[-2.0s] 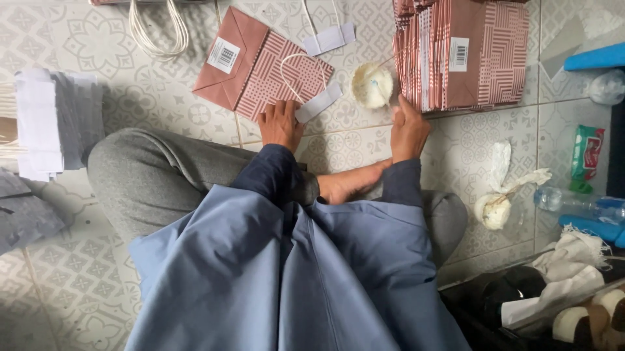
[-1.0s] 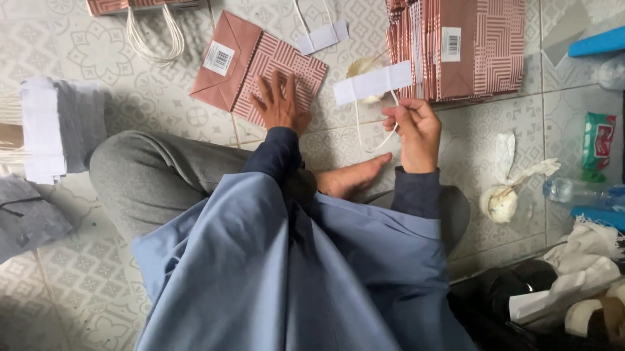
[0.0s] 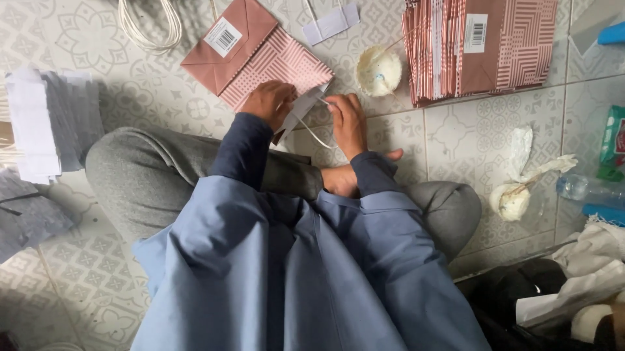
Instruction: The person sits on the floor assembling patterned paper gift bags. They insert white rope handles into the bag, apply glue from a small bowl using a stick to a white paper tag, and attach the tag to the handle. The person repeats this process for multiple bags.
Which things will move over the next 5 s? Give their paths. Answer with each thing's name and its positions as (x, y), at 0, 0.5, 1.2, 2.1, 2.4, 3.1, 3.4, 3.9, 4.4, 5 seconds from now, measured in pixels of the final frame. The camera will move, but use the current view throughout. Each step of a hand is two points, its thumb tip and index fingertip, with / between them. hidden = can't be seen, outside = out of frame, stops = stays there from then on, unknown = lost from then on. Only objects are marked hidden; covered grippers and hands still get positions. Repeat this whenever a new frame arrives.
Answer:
copper patterned paper bag: (258, 64) (258, 67) (258, 66) (258, 66) (258, 66) (257, 67) (257, 61) (251, 53) (252, 67) (259, 66)
white rope handle with paper tag: (308, 117) (307, 119) (307, 121) (309, 128) (309, 130) (312, 136) (316, 135) (316, 127) (318, 129) (321, 132)
left hand: (292, 103)/(286, 103) (295, 105)/(293, 103) (294, 107)/(293, 104) (296, 109)/(294, 104) (295, 109)/(293, 105) (304, 105)/(300, 101) (311, 101)/(325, 84) (321, 104)/(327, 70) (314, 101)/(314, 70) (261, 101)/(228, 74)
right hand: (331, 105)/(327, 100) (328, 107)/(323, 105) (328, 108)/(322, 107) (328, 111)/(322, 109) (328, 112)/(320, 110) (329, 112)/(321, 111) (329, 110)/(322, 104) (328, 82)/(324, 57) (322, 81)/(329, 64) (282, 140)/(275, 130)

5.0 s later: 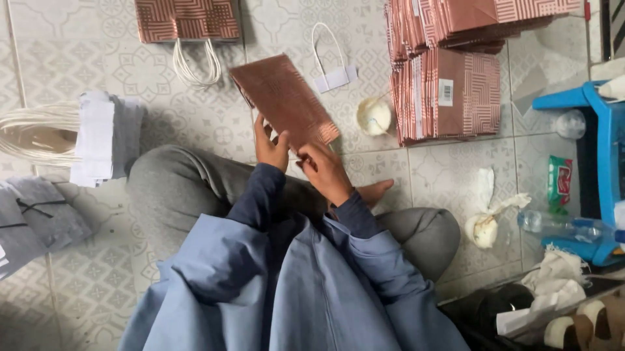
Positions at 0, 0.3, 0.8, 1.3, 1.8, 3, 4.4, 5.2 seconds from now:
copper patterned paper bag: (285, 102) (283, 101) (286, 101) (287, 95) (288, 95) (288, 97) (287, 93) (288, 88)
white rope handle with paper tag: (328, 159) (329, 160) (332, 161) (327, 134) (326, 132) (328, 136) (332, 148) (334, 152)
white rope handle with paper tag: (333, 66) (329, 65) (374, 50) (356, 174) (327, 147) (319, 148) (321, 160) (328, 166)
left hand: (283, 130)/(259, 107) (298, 151)/(283, 116) (313, 153)/(316, 149) (300, 139)/(308, 130) (300, 137)/(307, 130) (304, 139)/(309, 131) (305, 154)/(310, 136) (339, 112)/(343, 91)
right hand: (301, 160)/(298, 152) (331, 68)/(340, 57) (370, 51)/(373, 52) (373, 174)/(373, 168) (342, 149)/(341, 140) (333, 151)/(331, 144) (335, 151)/(329, 145) (353, 156)/(343, 151)

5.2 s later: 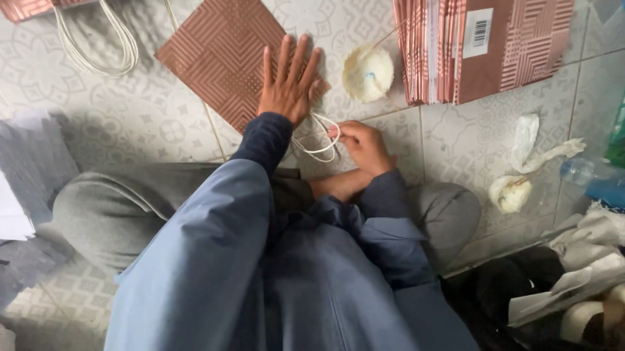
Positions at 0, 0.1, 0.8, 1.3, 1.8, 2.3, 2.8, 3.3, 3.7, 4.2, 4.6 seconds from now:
copper patterned paper bag: (239, 59) (240, 58) (246, 68) (247, 64) (249, 71) (248, 70) (248, 64) (245, 66) (247, 67) (247, 67) (247, 59)
left hand: (319, 80)/(320, 48) (318, 79)/(321, 47) (306, 93)/(310, 65) (309, 91)/(315, 61) (309, 93)/(313, 62) (309, 89)/(312, 58) (321, 104)/(333, 77) stops
right hand: (343, 137)/(330, 133) (354, 132)/(339, 127) (325, 144)/(325, 140) (312, 162)/(322, 130) (314, 157)/(327, 155) (314, 155)/(327, 150) (318, 141)/(329, 123) (324, 132)/(324, 121) (322, 151)/(336, 135) (324, 150)/(326, 133) (329, 152)/(331, 137)

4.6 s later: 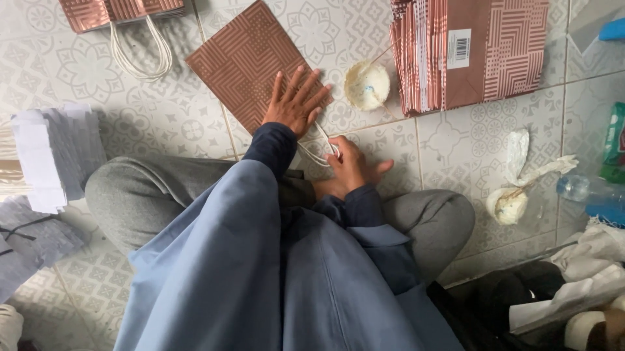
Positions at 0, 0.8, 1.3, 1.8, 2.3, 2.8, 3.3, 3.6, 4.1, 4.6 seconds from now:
copper patterned paper bag: (258, 68) (258, 72) (259, 75) (268, 83) (248, 38) outside outside outside stops
white rope handle with paper tag: (317, 146) (314, 143) (314, 148) (319, 151) (286, 151) (156, 54) (162, 50) (147, 41) stops
white rope handle with paper tag: (315, 150) (312, 148) (312, 153) (318, 155) (289, 155) (158, 59) (164, 54) (148, 46) stops
copper patterned paper bag: (494, 49) (494, 49) (494, 49) (494, 49) (494, 49) (494, 49) (494, 49) (494, 49) (494, 49) (510, 34)
left hand: (320, 110)/(331, 84) (323, 111)/(330, 86) (316, 101)/(317, 85) (266, 120)/(248, 111) (242, 115)/(224, 92) (81, 18)/outside (110, 25)/outside (104, 20)/outside (328, 82)/(338, 56) (467, 85)/(458, 47)
right hand: (327, 156)/(329, 142) (318, 138)/(326, 123) (318, 139)/(328, 116) (302, 126)/(327, 92) (298, 107)/(305, 99) (167, 5)/outside outside (213, 61)/(211, 32) (456, 102)/(458, 87) (556, 86)/(568, 74)

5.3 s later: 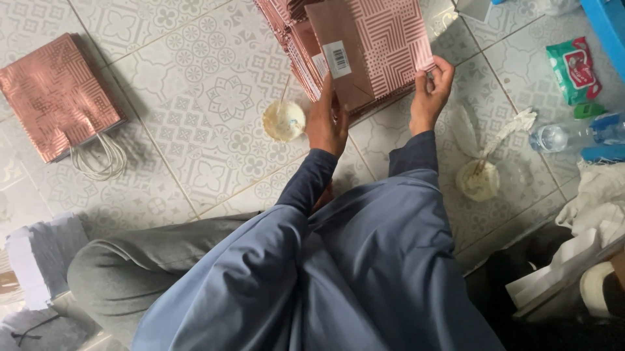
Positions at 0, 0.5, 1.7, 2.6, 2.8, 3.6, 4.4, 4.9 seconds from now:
copper patterned paper bag: (371, 47) (401, 57) (216, 145) (214, 147) (213, 148) (201, 147) stops
left hand: (343, 107)/(327, 73) (335, 113)/(345, 93) (191, 180)/(178, 170) (196, 178)/(181, 161) (197, 179)/(180, 160) (199, 177)/(188, 154) (47, 271)/(4, 281) (42, 291)/(19, 303)
right hand: (423, 70)/(433, 60) (445, 75)/(457, 73) (261, 180)/(265, 168) (259, 181)/(259, 165) (256, 183)/(257, 166) (242, 195)/(235, 178) (95, 238)/(82, 227) (11, 266)/(13, 244)

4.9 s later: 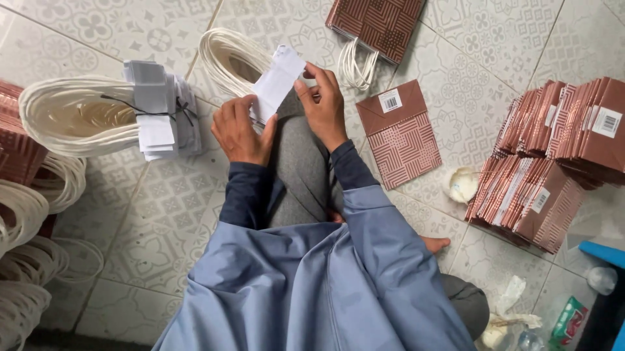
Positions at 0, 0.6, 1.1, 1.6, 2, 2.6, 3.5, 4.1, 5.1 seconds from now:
pair of white rope handles with paper tags: (273, 82) (274, 83) (272, 85) (266, 82) (310, 91) (423, 186) (412, 186) (419, 177) (419, 177)
left hand: (275, 114)/(253, 102) (270, 118)/(254, 100) (265, 119)/(250, 100) (259, 111)/(241, 93) (302, 120)/(289, 100) (398, 201)/(403, 180) (403, 187)/(402, 174) (451, 200)/(479, 160) (454, 194)/(478, 160)
right hand: (298, 82)/(304, 64) (296, 84)/(302, 65) (290, 84)/(299, 56) (282, 77)/(290, 51) (336, 87)/(344, 82) (429, 198)/(442, 190) (487, 201)/(490, 195) (488, 201)/(490, 195) (490, 193)/(492, 187)

